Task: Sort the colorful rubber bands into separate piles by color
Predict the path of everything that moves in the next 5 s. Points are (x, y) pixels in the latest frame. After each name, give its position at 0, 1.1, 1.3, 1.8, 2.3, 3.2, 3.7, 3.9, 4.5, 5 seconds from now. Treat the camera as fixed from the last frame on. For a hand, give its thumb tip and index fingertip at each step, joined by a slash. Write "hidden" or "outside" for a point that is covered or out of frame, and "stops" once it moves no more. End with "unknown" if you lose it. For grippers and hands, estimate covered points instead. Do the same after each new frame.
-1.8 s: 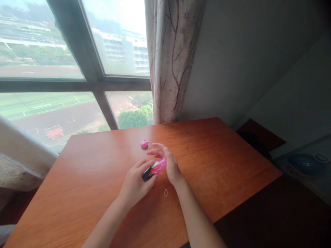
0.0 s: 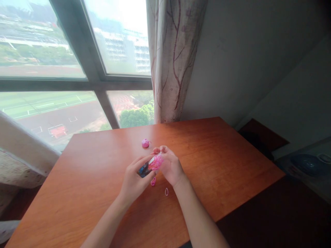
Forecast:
clear tube of colorful rubber bands: (148, 167) (145, 164) (145, 165) (147, 168) (151, 169) (136, 156) (136, 157) stops
light pink rubber band: (167, 192) (167, 192) (167, 192) (167, 192) (167, 192) (167, 192) (156, 185) (154, 182) hidden hidden
left hand: (155, 169)/(156, 157) (152, 166)/(151, 155) (152, 167)/(153, 158) (151, 171)/(154, 161) (156, 173)/(159, 162) (143, 159)/(142, 150) (144, 159)/(142, 152) stops
right hand: (160, 157)/(163, 152) (160, 153)/(156, 154) (160, 156)/(158, 156) (161, 161)/(163, 160) (162, 164)/(161, 161) (172, 191)/(164, 193) (160, 185)/(157, 188) (156, 186)/(153, 184) (154, 184)/(150, 187) (157, 183)/(154, 184)

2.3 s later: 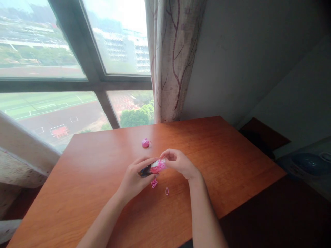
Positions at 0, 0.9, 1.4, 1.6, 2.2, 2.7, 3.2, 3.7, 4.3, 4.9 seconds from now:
clear tube of colorful rubber bands: (151, 169) (135, 156) (136, 157) (136, 157) (136, 157) (137, 159) (148, 167) (148, 167) (149, 169) (147, 166)
light pink rubber band: (167, 191) (167, 191) (156, 185) (154, 182) hidden hidden hidden hidden hidden hidden
clump of dark pink rubber bands: (154, 183) (154, 183) (154, 183) (154, 183) (153, 184) (155, 180) (163, 159) (161, 161) hidden hidden
left hand: (156, 172)/(159, 161) (143, 158)/(142, 150) (144, 159)/(142, 152) (144, 159)/(142, 151) (143, 160)/(142, 152) (144, 160)/(143, 153) (154, 172)/(157, 161) (154, 171)/(157, 161) (155, 172)/(157, 161) (153, 169)/(155, 159)
right hand: (162, 163)/(161, 160) (172, 191)/(164, 192) (160, 184)/(158, 187) (156, 185)/(153, 184) (155, 183)/(151, 186) (157, 182)/(154, 183) (163, 159)/(163, 158) (163, 162)/(159, 163) (165, 161)/(166, 157) (167, 163)/(158, 162)

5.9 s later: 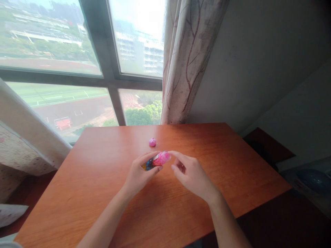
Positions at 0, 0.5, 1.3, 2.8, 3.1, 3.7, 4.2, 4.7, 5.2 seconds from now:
clear tube of colorful rubber bands: (155, 162) (150, 156) (156, 162) (156, 166) (156, 167) (157, 164) (153, 159) (156, 163) (161, 169)
pink tube lid: (152, 143) (152, 143) (176, 143) (167, 148) (166, 149) (169, 157) (166, 149) (168, 154) (173, 163)
left hand: (162, 166)/(162, 154) (157, 159)/(156, 150) (161, 163)/(159, 156) (161, 162)/(162, 158) (159, 160)/(163, 159) (160, 168)/(162, 159) (157, 163)/(156, 154) (160, 167)/(162, 158) (162, 173)/(167, 164)
right hand: (175, 167)/(166, 155) (155, 153)/(155, 137) (180, 140)/(173, 141) (170, 150)/(166, 144) (171, 151)/(166, 145) (166, 152)/(166, 145) (167, 152)/(165, 147) (170, 150)/(166, 147) (165, 154)/(164, 150)

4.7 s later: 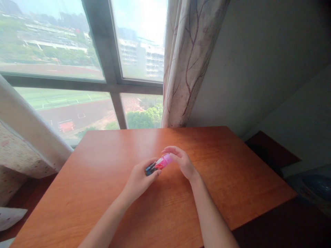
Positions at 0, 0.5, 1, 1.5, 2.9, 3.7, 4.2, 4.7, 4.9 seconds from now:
clear tube of colorful rubber bands: (156, 167) (161, 173) (159, 171) (160, 167) (180, 164) stops
pink tube lid: (168, 158) (173, 168) (171, 158) (171, 156) (176, 151) stops
left hand: (160, 171)/(162, 162) (162, 178)/(167, 168) (163, 172)/(164, 166) (163, 173)/(164, 162) (159, 170)/(159, 165) (159, 171)/(160, 167) (158, 176)/(161, 164) (153, 173)/(157, 167) (154, 173)/(158, 168)
right hand: (170, 154)/(166, 151) (165, 158)/(164, 153) (166, 156)/(165, 159) (167, 152)/(166, 158) (177, 171)/(186, 159) (181, 170)/(189, 159) (152, 168)/(151, 180) (146, 164)/(147, 177) (148, 165)/(149, 177)

